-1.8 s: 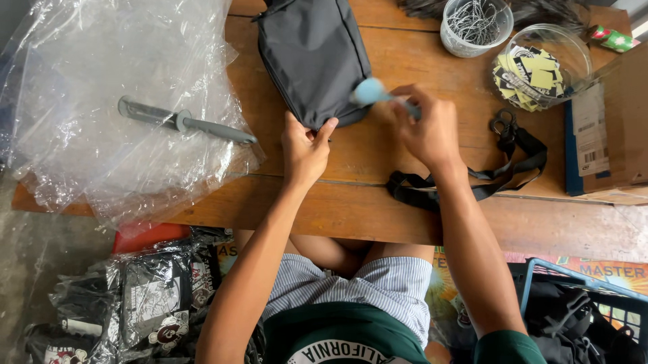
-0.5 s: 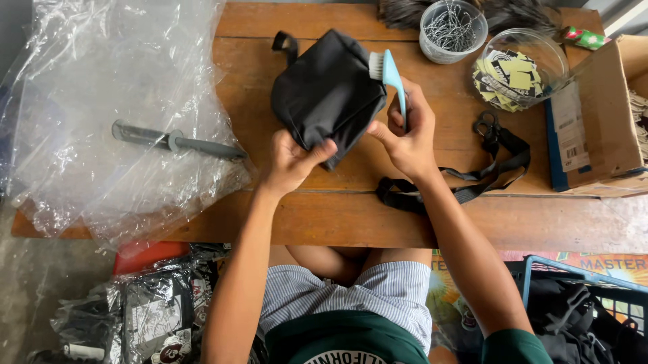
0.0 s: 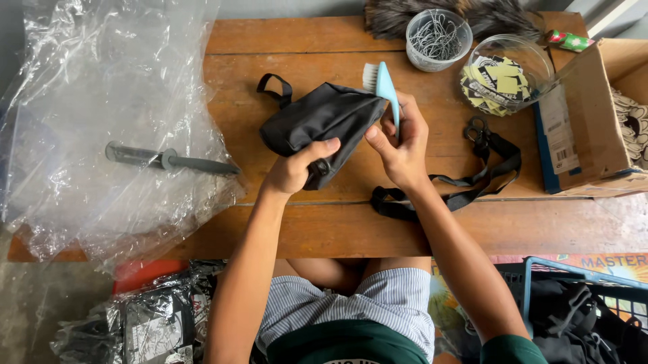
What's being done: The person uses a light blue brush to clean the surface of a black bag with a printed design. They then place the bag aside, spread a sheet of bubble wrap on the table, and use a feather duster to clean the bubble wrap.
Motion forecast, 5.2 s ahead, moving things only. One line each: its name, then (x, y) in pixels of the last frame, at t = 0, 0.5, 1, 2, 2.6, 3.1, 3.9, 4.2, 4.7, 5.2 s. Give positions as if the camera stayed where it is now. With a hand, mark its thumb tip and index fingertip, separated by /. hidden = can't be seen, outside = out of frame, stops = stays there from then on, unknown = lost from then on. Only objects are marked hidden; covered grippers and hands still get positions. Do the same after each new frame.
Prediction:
black pouch with white printed patch: (322, 126) (314, 121) (318, 124) (316, 112) (310, 101) (308, 96) (302, 120) (307, 119) (288, 119) (283, 134)
light blue brush: (387, 91) (400, 96) (381, 137) (404, 85) (351, 128) (384, 100) (377, 113) (369, 110) (380, 93) (380, 106)
left hand: (336, 131)/(340, 135) (320, 138)/(328, 128) (317, 128)/(328, 115) (322, 135)/(322, 148) (306, 124)/(318, 106) (294, 119)/(304, 92) (252, 133)/(286, 101) (243, 137)/(279, 100) (230, 138)/(262, 99) (228, 143)/(248, 109)
right hand: (367, 126)/(382, 92) (384, 129)/(395, 100) (371, 123)/(382, 119) (415, 101)/(417, 113) (363, 137)/(370, 137) (389, 118)/(400, 133) (384, 129)/(397, 141) (379, 124)/(385, 146) (387, 109)/(390, 130) (392, 115)/(390, 147)

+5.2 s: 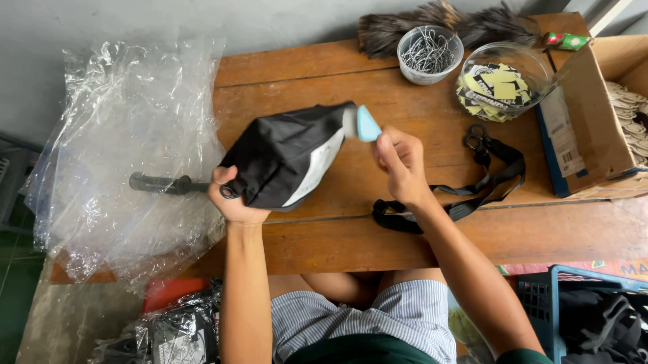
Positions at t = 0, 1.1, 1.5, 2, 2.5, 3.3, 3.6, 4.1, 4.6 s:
black pouch with white printed patch: (283, 157) (290, 138) (316, 130) (300, 121) (297, 132) (327, 155) (319, 139) (317, 138) (314, 136)
light blue brush: (368, 125) (393, 97) (394, 100) (354, 135) (360, 126) (408, 90) (485, 137) (538, 179) (534, 173)
left hand: (233, 169)/(251, 136) (223, 170)/(270, 110) (340, 144)/(319, 111) (316, 139)/(300, 122) (271, 133)/(284, 119) (339, 206)/(318, 151) (303, 171)/(272, 132) (355, 174)/(339, 142) (369, 172)/(354, 125)
right hand: (379, 132)/(382, 163) (366, 134)/(384, 136) (407, 120)/(389, 132) (365, 137)/(379, 152) (371, 134)/(381, 146) (426, 115)/(419, 102) (499, 162)/(501, 144) (540, 208)/(544, 191) (522, 197)/(537, 183)

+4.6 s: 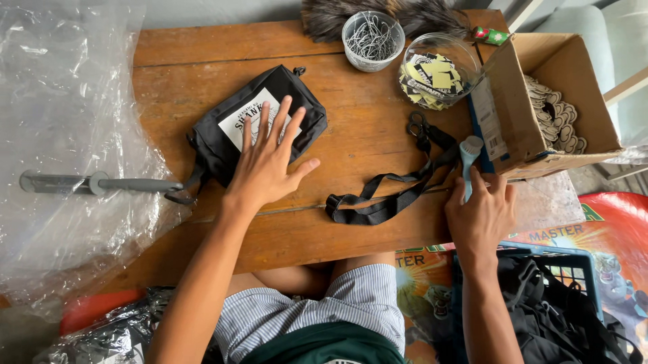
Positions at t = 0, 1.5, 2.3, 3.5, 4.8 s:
black pouch with white printed patch: (258, 123) (258, 57) stops
clear plastic sheet: hidden hidden outside (320, 140) (273, 149)
black shoulder strap with clips: (407, 181) (407, 181) (407, 181) (407, 181) (427, 159)
left hand: (318, 161)/(301, 111) (44, 249)/outside outside (226, 159)/(196, 147) (176, 171)/(204, 144)
right hand: (459, 181)/(471, 167) (391, 175)/(362, 148) (180, 75)/outside (402, 118)/(392, 130) (355, 151)/(354, 143)

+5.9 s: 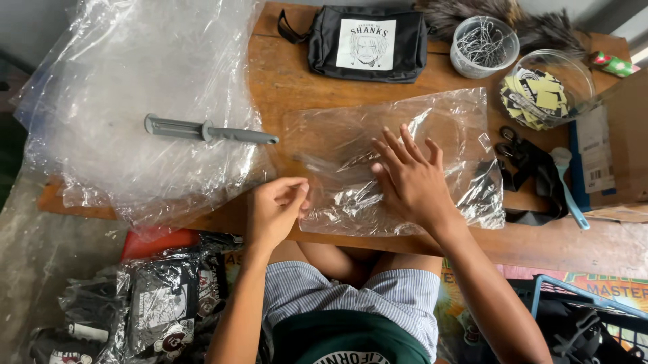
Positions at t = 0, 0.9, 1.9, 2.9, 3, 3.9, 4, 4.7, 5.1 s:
clear plastic sheet: (395, 164) (384, 166) (380, 167) (391, 152) (382, 156) (377, 159) stops
black shoulder strap with clips: (526, 180) (539, 169) (525, 178) stops
left hand: (307, 186)/(307, 179) (391, 220)/(387, 170) (468, 142)/(476, 112) (442, 172)/(448, 135) (438, 174)/(446, 135) (387, 180)/(386, 142) (389, 181)/(386, 141) (391, 174)/(386, 138) (398, 191)/(394, 156)
right hand: (372, 167)/(373, 141) (490, 160)/(486, 149) (418, 246)/(443, 208) (425, 249)/(445, 209) (423, 245)/(442, 202) (415, 207)/(427, 170) (408, 200)/(419, 163) (413, 208)/(425, 171) (452, 211)/(480, 179)

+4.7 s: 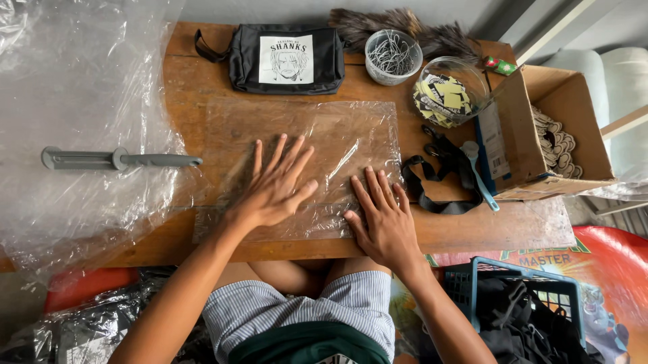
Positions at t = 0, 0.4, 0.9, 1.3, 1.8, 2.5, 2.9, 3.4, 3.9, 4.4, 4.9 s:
clear plastic sheet: (302, 170) (300, 171) (287, 165) (291, 167) (390, 113) (299, 171) (301, 179) (299, 174) (302, 176) (301, 173) (306, 171)
left hand: (319, 184)/(313, 149) (326, 200)/(320, 166) (380, 227)/(392, 209) (398, 212)/(399, 208) (355, 113)/(366, 98) (183, 241)/(186, 248) (238, 231)/(224, 205) (248, 265)/(212, 222) (227, 278)/(205, 240) (285, 197)/(270, 156) (301, 163)/(277, 113)
right hand: (345, 214)/(352, 178) (378, 213)/(399, 180) (401, 208)/(402, 198) (437, 223)/(440, 213) (361, 226)/(295, 209) (399, 230)/(446, 206) (329, 199)/(336, 159) (290, 159)/(302, 123) (220, 168)/(213, 135) (334, 180)/(345, 139) (353, 176)/(371, 123)

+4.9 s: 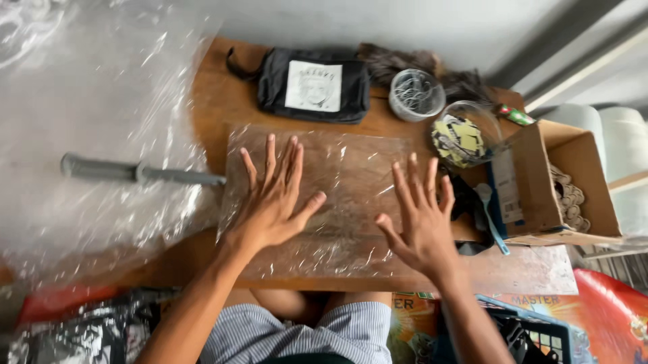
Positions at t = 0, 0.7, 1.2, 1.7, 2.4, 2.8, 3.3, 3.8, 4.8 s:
brown feather duster: (446, 78) (447, 84) (498, 14) (352, 237) (320, 247) (398, 213) (373, 209) (298, 224) (392, 232)
left hand: (327, 196)/(306, 144) (382, 80)/(392, 57) (385, 13)/outside (289, 239)/(279, 196) (266, 270)/(261, 227) (266, 270)/(261, 225) (265, 272)/(260, 226) (271, 276)/(264, 235) (268, 274)/(259, 226)
right hand: (376, 213)/(398, 163) (479, 108)/(484, 93) (552, 43)/(567, 36) (408, 333)/(399, 302) (369, 354)/(364, 304) (396, 332)/(403, 289) (394, 302)/(395, 263) (335, 320)/(331, 274) (396, 351)/(399, 305)

